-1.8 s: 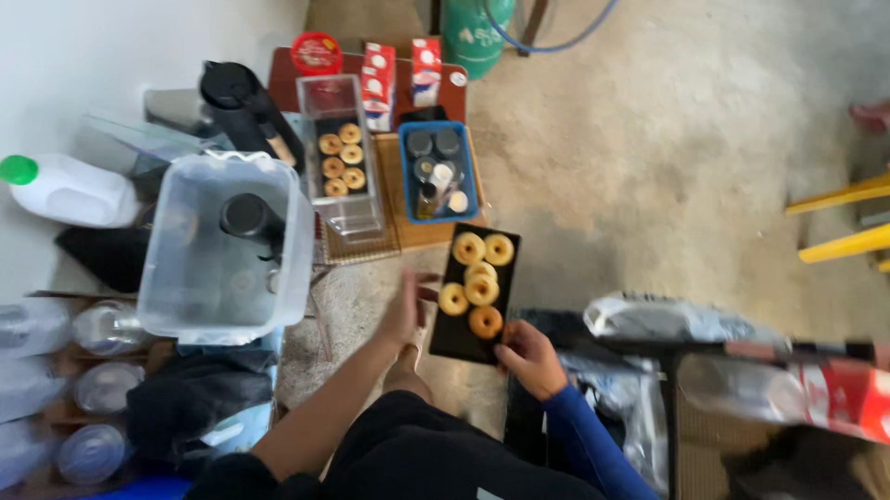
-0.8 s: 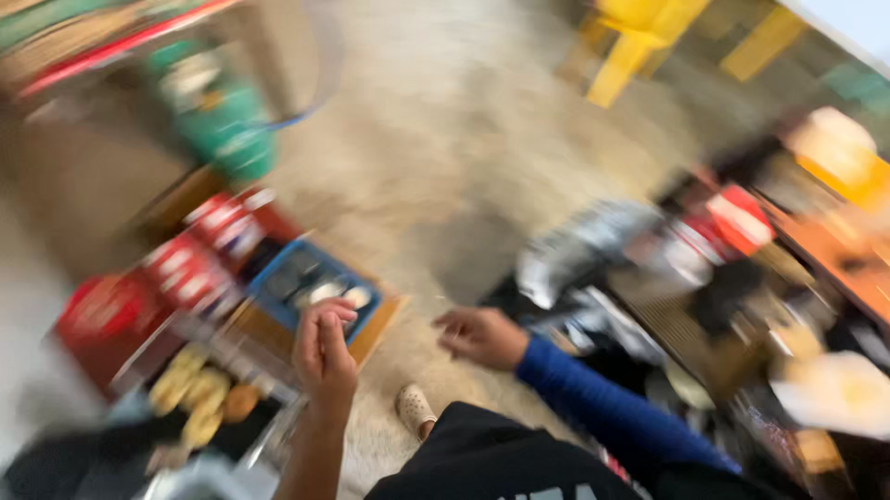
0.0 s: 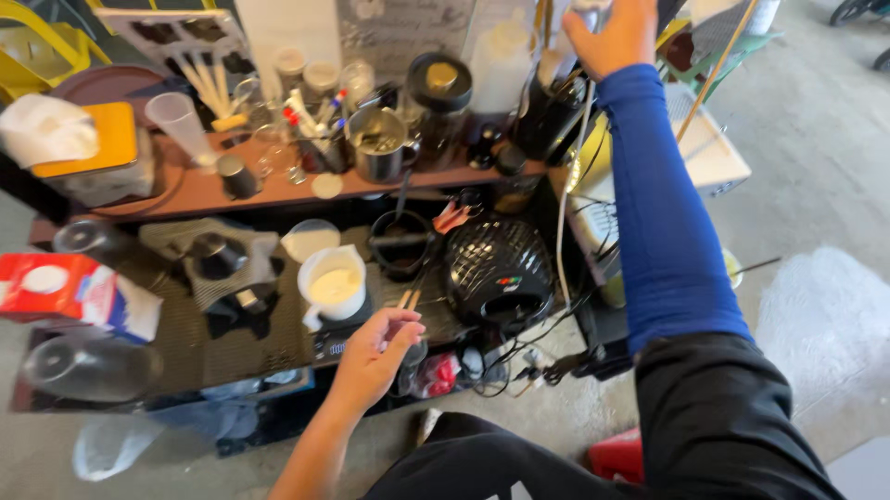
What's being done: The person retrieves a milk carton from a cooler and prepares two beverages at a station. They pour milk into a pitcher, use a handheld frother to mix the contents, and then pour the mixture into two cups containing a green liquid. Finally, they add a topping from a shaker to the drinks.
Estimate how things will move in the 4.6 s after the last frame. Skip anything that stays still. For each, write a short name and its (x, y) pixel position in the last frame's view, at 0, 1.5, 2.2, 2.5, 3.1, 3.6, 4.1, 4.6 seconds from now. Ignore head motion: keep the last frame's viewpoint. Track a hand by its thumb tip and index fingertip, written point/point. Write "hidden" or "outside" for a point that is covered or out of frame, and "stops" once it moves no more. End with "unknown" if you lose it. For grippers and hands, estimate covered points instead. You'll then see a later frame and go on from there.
white handheld milk frother: (590, 14) (481, 181) (371, 262) (388, 264) (382, 261) (384, 259) (392, 249) (384, 261)
clear plastic frother cover tube: hidden (409, 223) (317, 324) (308, 324) (298, 313) stops
left hand: (410, 331)/(414, 320) (437, 243)/(413, 219) (338, 327)/(320, 318) (327, 326)/(315, 319) (319, 314)/(302, 301) stops
right hand: (569, 20)/outside (496, 166)/(470, 146) (332, 273)/(336, 261) (346, 268)/(350, 260) (343, 266)/(349, 260) (341, 263)/(348, 258) (346, 256)/(354, 253) (341, 267)/(349, 263)

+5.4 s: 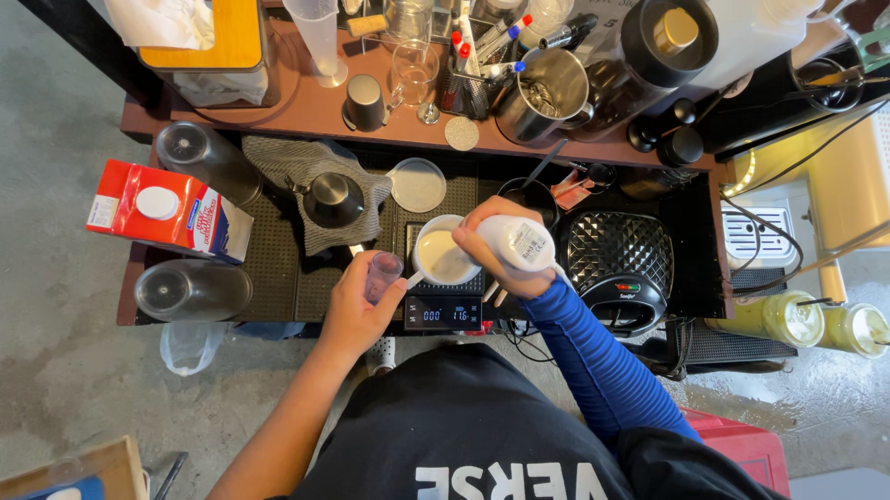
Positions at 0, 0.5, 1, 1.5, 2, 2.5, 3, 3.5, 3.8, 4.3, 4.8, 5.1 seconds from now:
white handheld milk frother: (515, 242) (505, 251) (519, 251) (520, 239) (502, 237) (490, 245) (492, 258) (516, 263) (523, 272) (544, 296) (547, 331) (524, 369)
clear plastic frother cover tube: (382, 275) (373, 268) (381, 260) (387, 253) (383, 261) (312, 312) (257, 255) (269, 239) (286, 248) stops
small white measuring pitcher: (446, 251) (446, 251) (446, 251) (446, 251) (446, 251) (446, 251) (446, 251) (446, 251) (446, 251) (453, 252) (460, 248) (467, 241)
left hand: (402, 283)/(386, 258) (396, 276)/(383, 254) (405, 267)/(391, 244) (412, 261)/(396, 238) (404, 266)/(389, 245) (330, 323)/(320, 292) (290, 292)/(279, 258) (324, 308)/(309, 286) (424, 304)/(399, 242) (459, 290)/(435, 207) (462, 278)/(443, 212) (466, 274)/(449, 217)
right hand: (456, 237)/(466, 234) (448, 242)/(458, 239) (462, 243)/(471, 241) (465, 228)/(474, 225) (448, 237)/(456, 233) (435, 240)/(443, 235) (444, 250)/(450, 245) (463, 248)/(469, 245) (473, 255)/(481, 251) (494, 273)/(501, 270) (491, 306)/(506, 299) (459, 348)/(485, 337)

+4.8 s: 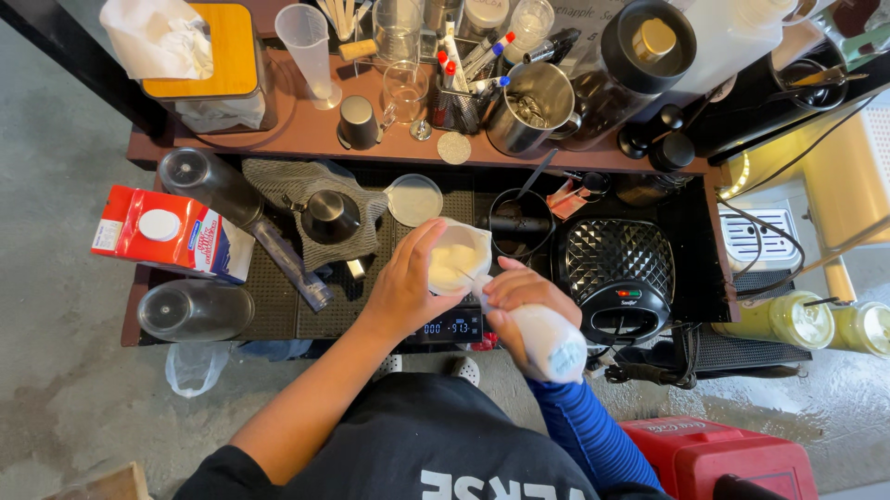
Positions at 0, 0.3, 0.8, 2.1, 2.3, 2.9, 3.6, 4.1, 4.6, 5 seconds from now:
white handheld milk frother: (544, 337) (521, 375) (501, 403) (583, 335) (560, 317) (560, 325) (545, 309) (550, 349) (500, 388) (506, 389)
small white measuring pitcher: (458, 258) (462, 248) (465, 244) (465, 272) (467, 278) (464, 287) (459, 281) (466, 273) (463, 254) (460, 260)
left hand: (462, 290)/(440, 224) (466, 285)/(444, 228) (476, 280)/(450, 236) (453, 306)/(465, 233) (458, 316)/(467, 235) (457, 324)/(468, 241) (451, 320)/(468, 236) (458, 309)/(458, 231) (452, 292)/(447, 233) (448, 303)/(442, 243)
right hand: (488, 314)/(502, 306) (456, 356)/(481, 344) (435, 409)/(463, 380) (521, 319)/(528, 297) (500, 297)/(510, 281) (494, 304)/(505, 297) (487, 303)/(497, 283) (489, 318)/(505, 312) (439, 361)/(459, 349) (438, 370)/(460, 353)

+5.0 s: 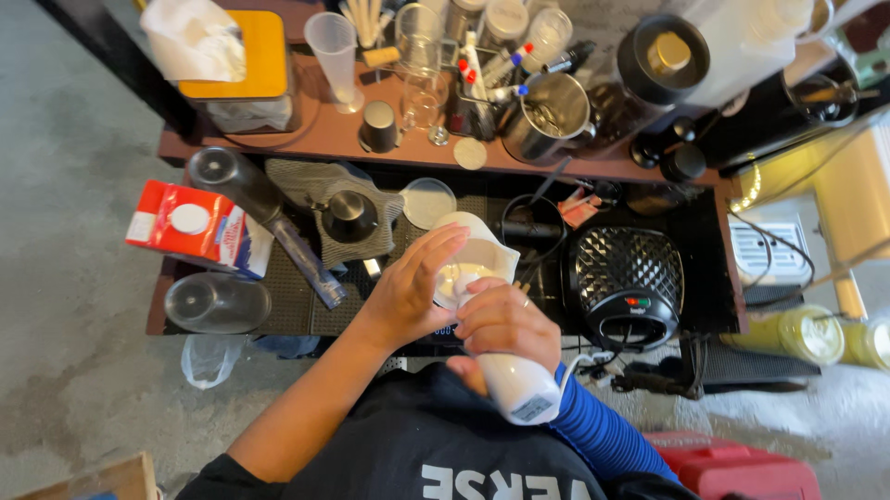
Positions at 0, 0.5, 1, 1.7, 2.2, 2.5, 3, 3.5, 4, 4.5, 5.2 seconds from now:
white handheld milk frother: (513, 378) (583, 415) (628, 459) outside outside outside outside outside outside outside outside
small white measuring pitcher: (471, 261) (483, 272) (517, 287) (472, 328) (392, 386) (369, 406) (358, 416) (357, 415) (374, 408) (387, 397) (390, 400)
left hand: (459, 299)/(457, 239) (488, 303)/(467, 258) (520, 309)/(506, 279) (485, 343)/(453, 333) (422, 392)/(362, 410) (402, 406)/(337, 433) (396, 414)/(326, 447) (399, 413)/(325, 446) (408, 412)/(345, 438) (418, 403)/(358, 427) (417, 401)/(360, 430)
right hand: (449, 358)/(471, 342) (512, 414)/(533, 398) (562, 477)/(587, 462) outside outside outside outside outside outside outside outside

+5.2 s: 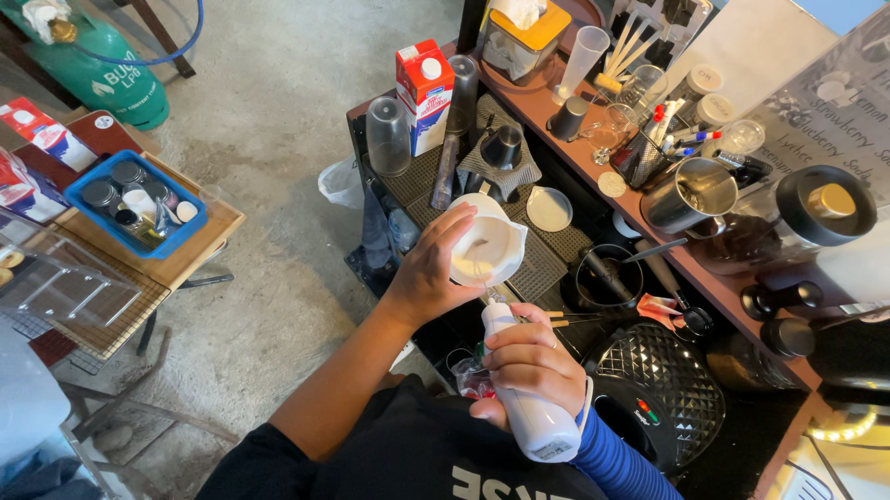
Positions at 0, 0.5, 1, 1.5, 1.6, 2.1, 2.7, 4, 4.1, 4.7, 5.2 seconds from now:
white handheld milk frother: (531, 403) (532, 404) (536, 403) (534, 406) (537, 406) (540, 403) (539, 399) (617, 343) (614, 330) (616, 265) (603, 259)
small white measuring pitcher: (485, 242) (485, 242) (485, 241) (487, 242) (486, 241) (489, 242) (499, 249) (538, 286) (544, 297) (553, 273) (553, 257)
left hand: (487, 277)/(469, 222) (487, 275)/(469, 222) (490, 277)/(470, 223) (489, 278)/(472, 224) (489, 278)/(471, 223) (492, 282)/(473, 225) (499, 288)/(486, 229) (531, 321)/(542, 241) (540, 332)/(556, 246) (542, 307)/(567, 223) (540, 294)/(577, 212)
right hand: (468, 410)/(494, 378) (468, 411)/(494, 380) (474, 407)/(502, 378) (469, 416)/(496, 384) (472, 414)/(498, 383) (473, 408)/(501, 379) (475, 404)/(505, 375) (562, 327)/(573, 315) (561, 311)/(572, 302) (573, 238)/(581, 243) (567, 228)/(573, 233)

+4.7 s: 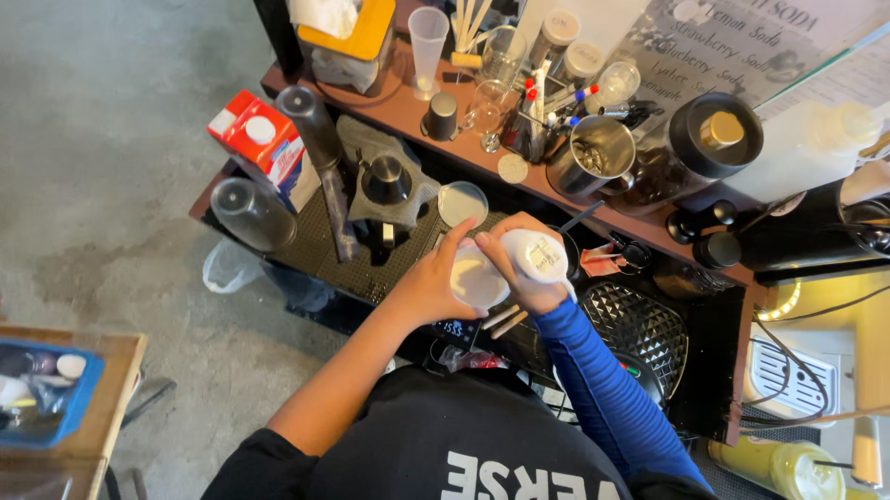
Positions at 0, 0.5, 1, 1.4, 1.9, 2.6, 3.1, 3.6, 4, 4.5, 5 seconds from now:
white handheld milk frother: (533, 256) (518, 257) (510, 246) (514, 244) (524, 238) (558, 231) (623, 282) (824, 448) outside outside outside
clear plastic frother cover tube: (339, 215) (339, 215) (339, 215) (339, 215) (339, 215) (339, 215) (347, 257) (535, 310) (722, 314) outside hidden
small white measuring pitcher: (477, 276) (472, 260) (469, 266) (479, 251) stops
left hand: (480, 316)/(470, 221) (474, 300)/(475, 206) (477, 303)/(483, 209) (478, 300)/(485, 207) (483, 303)/(493, 213) (423, 273)/(427, 235) (346, 276)/(357, 253) (517, 331)/(546, 298) (710, 341)/(736, 305) outside (816, 254)/(842, 216)
right hand: (481, 245)/(490, 245) (469, 237)/(479, 238) (464, 229)/(473, 230) (467, 224)/(477, 223) (476, 219)/(486, 220) (509, 210)/(517, 195) (621, 265)/(614, 228) outside/(847, 402) outside outside outside

